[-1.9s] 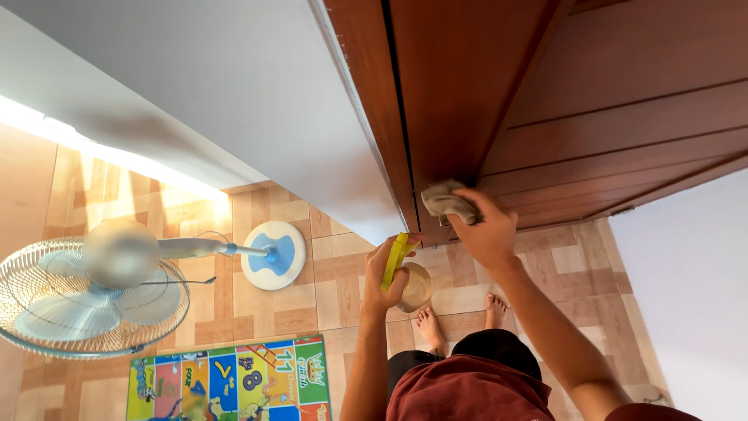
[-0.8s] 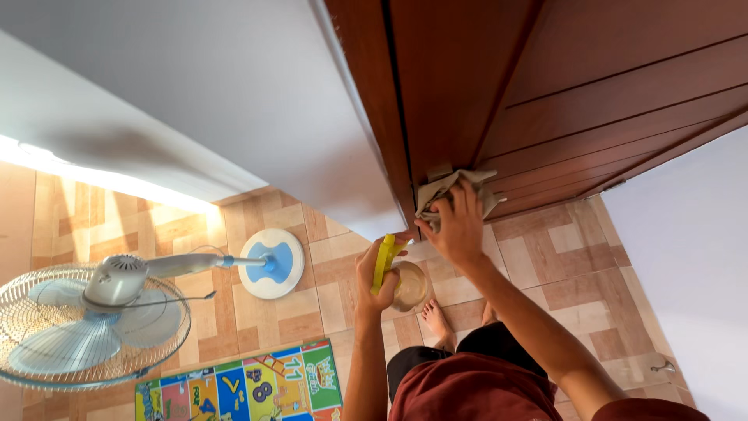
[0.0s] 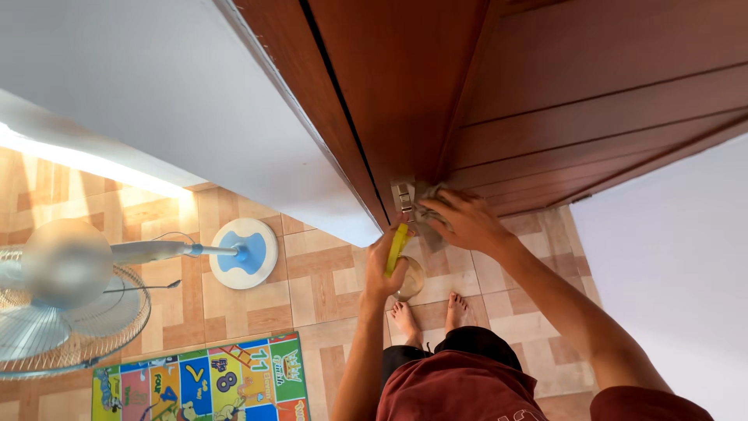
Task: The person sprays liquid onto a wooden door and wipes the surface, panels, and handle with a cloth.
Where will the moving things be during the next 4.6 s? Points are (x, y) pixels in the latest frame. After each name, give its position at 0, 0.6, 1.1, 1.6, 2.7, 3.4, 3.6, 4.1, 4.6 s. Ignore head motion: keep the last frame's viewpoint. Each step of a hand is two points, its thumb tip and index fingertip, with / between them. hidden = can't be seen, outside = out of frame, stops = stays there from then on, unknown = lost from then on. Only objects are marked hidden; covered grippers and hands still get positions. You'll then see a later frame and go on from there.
clear spray bottle with yellow trigger: (402, 264) (412, 265) (416, 265) (419, 268) (384, 281) (332, 270) (340, 267) (349, 270) (349, 270)
beige cleaning cloth: (430, 213) (425, 216) (448, 222) (431, 221) (422, 246) (396, 208) (398, 209) (419, 225) (396, 206)
left hand: (396, 260)/(400, 217) (404, 257)/(413, 227) (408, 255)/(414, 230) (409, 259)/(413, 227) (375, 280)/(374, 251) (325, 266)/(333, 239) (333, 263)/(346, 238) (342, 266)/(360, 243) (344, 266)/(362, 242)
right hand: (431, 223)/(422, 199) (428, 226)/(427, 205) (430, 234)/(419, 226) (436, 223)/(416, 207) (428, 244)/(419, 232) (369, 227)/(392, 207) (382, 233)/(393, 217) (444, 249)/(447, 219) (396, 207)/(406, 195)

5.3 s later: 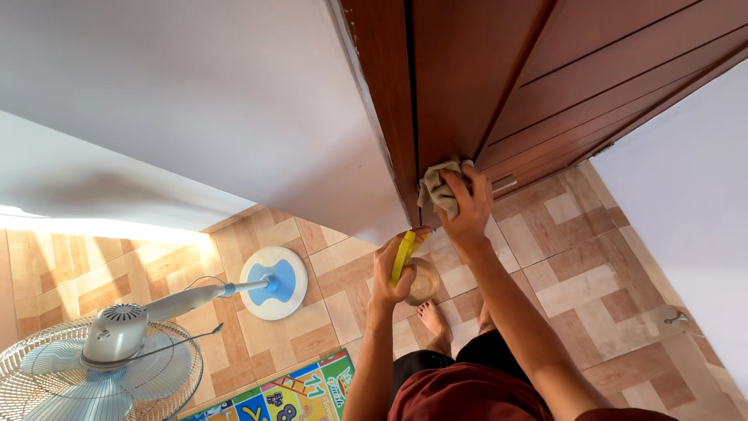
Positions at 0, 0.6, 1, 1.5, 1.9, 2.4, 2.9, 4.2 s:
clear spray bottle with yellow trigger: (414, 271) (425, 273) (424, 276) (403, 274) (394, 270) (400, 265) (406, 265) (410, 272)
beige cleaning cloth: (442, 187) (453, 185) (459, 191) (421, 210) (423, 210) (427, 208) (429, 207) (418, 224)
left hand: (406, 268)/(418, 239) (417, 271)/(429, 242) (416, 274)/(427, 244) (396, 273)/(402, 244) (388, 272)/(394, 244) (394, 267)/(400, 237) (400, 264)/(408, 235) (405, 270)/(416, 243)
right hand: (442, 192)/(445, 173) (470, 176)/(471, 159) (461, 190)/(474, 173) (424, 221)/(432, 192) (406, 225)/(429, 203) (409, 223)/(430, 202) (412, 217)/(426, 198) (415, 268)/(429, 237)

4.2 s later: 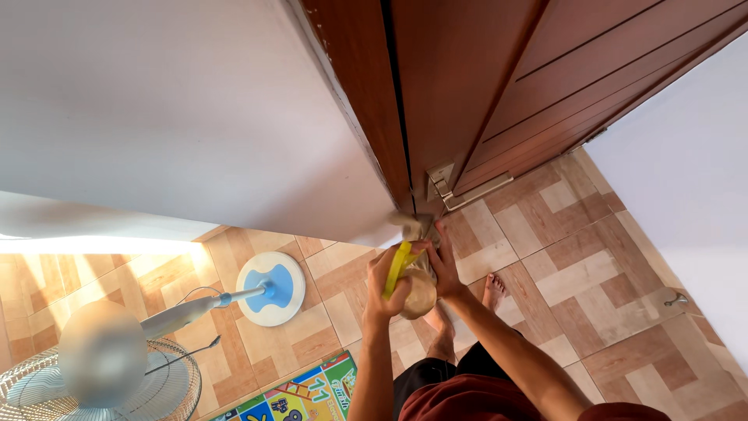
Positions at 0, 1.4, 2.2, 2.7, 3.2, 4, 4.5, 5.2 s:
clear spray bottle with yellow trigger: (408, 282) (410, 279) (419, 282) (423, 287) (438, 286) (478, 262) (475, 258) (491, 263)
beige cleaning cloth: (414, 227) (433, 217) (455, 247) (449, 187) (474, 201) (472, 199) (504, 193) (477, 196)
left hand: (402, 280)/(413, 251) (403, 284)/(413, 251) (411, 286)/(423, 253) (415, 292)/(427, 258) (429, 289)/(439, 255) (467, 256)/(471, 225) (464, 255)/(452, 208) (481, 260)/(478, 227)
right hand: (414, 272)/(427, 240) (422, 227)/(444, 196) (451, 274)/(461, 244) (435, 197)/(453, 173) (470, 221)/(462, 198) (470, 201)/(487, 188) (504, 206)/(507, 165) (501, 198)/(470, 195)

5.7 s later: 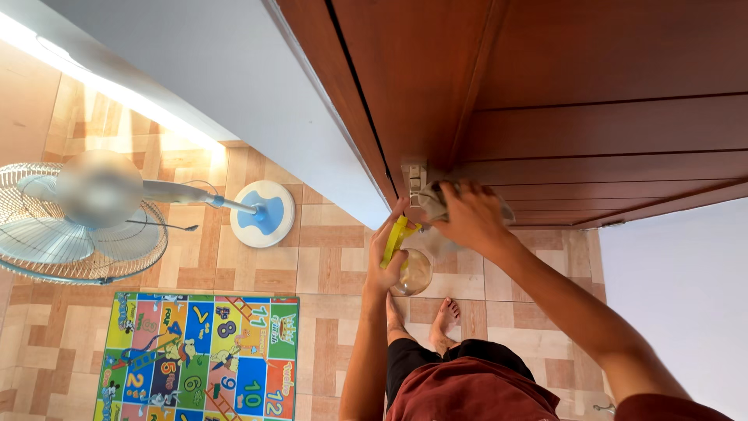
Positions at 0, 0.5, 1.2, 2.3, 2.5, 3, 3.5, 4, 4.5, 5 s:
clear spray bottle with yellow trigger: (406, 260) (402, 265) (372, 275) (342, 341) (347, 361) (358, 414) outside outside outside outside
beige cleaning cloth: (439, 205) (433, 207) (440, 241) (402, 299) (407, 313) (424, 355) (443, 403) outside outside outside
brown wooden panel door: (520, 117) (520, 117) (525, 146) (524, 269) (528, 280) (539, 338) (564, 395) outside outside outside
left hand: (401, 257)/(411, 229) (397, 261)/(405, 236) (366, 270)/(382, 243) (339, 338)/(370, 322) (344, 360)/(375, 342) (354, 411)/(390, 390) outside outside outside outside
right hand: (428, 220)/(441, 186) (427, 219)/(433, 211) (423, 243)/(443, 228) (398, 312)/(407, 301) (405, 322)/(417, 304) (418, 353)/(429, 352) (445, 407)/(459, 397) outside outside outside

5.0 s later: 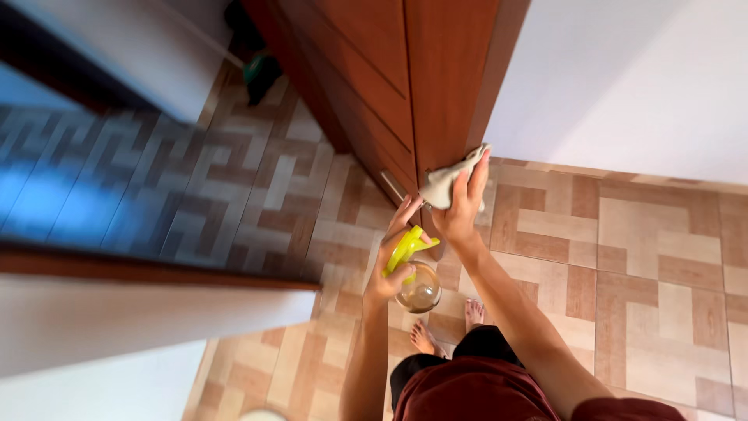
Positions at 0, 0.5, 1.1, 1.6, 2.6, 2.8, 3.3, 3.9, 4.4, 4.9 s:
clear spray bottle with yellow trigger: (414, 271) (472, 224) (484, 174) (486, 138) (497, 94) (504, 78) (508, 70) (514, 69) (518, 67) (518, 63)
beige cleaning cloth: (450, 184) (530, 81) (549, 131) (518, 116) (528, 37) (559, 39) (558, 31) (569, 25) (562, 50) (540, 83)
brown wooden panel door: (392, 88) (433, 23) (442, 17) outside outside outside outside outside outside outside
left hand: (410, 270)/(427, 243) (466, 221)/(487, 195) (489, 164)/(501, 138) (495, 127)/(509, 108) (511, 82)/(526, 72) (513, 71)/(535, 50) (519, 63)/(535, 48) (522, 61)/(537, 44) (523, 59)/(537, 48) (525, 56)/(544, 36)
right hand: (438, 181)/(463, 170) (518, 91)/(569, 41) (528, 141)/(557, 114) (522, 137)/(523, 107) (534, 51)/(532, 27) (562, 52)/(561, 30) (552, 47)/(567, 18) (569, 28)/(585, 9) (562, 48)/(571, 32) (554, 70)/(555, 55)

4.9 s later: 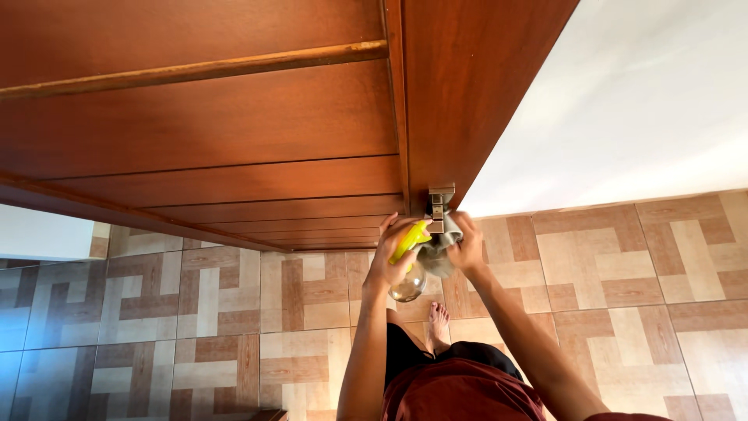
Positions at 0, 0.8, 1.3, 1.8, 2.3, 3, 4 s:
clear spray bottle with yellow trigger: (408, 264) (381, 255) (340, 246) (332, 244) (343, 242) (363, 249) (378, 262)
beige cleaning cloth: (442, 247) (454, 218) (421, 225) (426, 215) (423, 221) (459, 234) (440, 216)
brown wooden panel door: (286, 129) (288, 118) (270, 99) (275, 83) (299, 74) (297, 87) (275, 113)
left hand: (413, 254)/(428, 223) (383, 248)/(403, 227) (341, 239)/(370, 229) (331, 240)/(358, 236) (344, 239)/(369, 234) (365, 247)/(389, 240) (374, 256)/(394, 239)
right hand: (452, 228)/(449, 213) (450, 213)/(452, 204) (396, 233)/(404, 226) (397, 214)/(406, 210) (393, 224)/(406, 220) (457, 233)/(453, 234) (413, 249)/(417, 211)

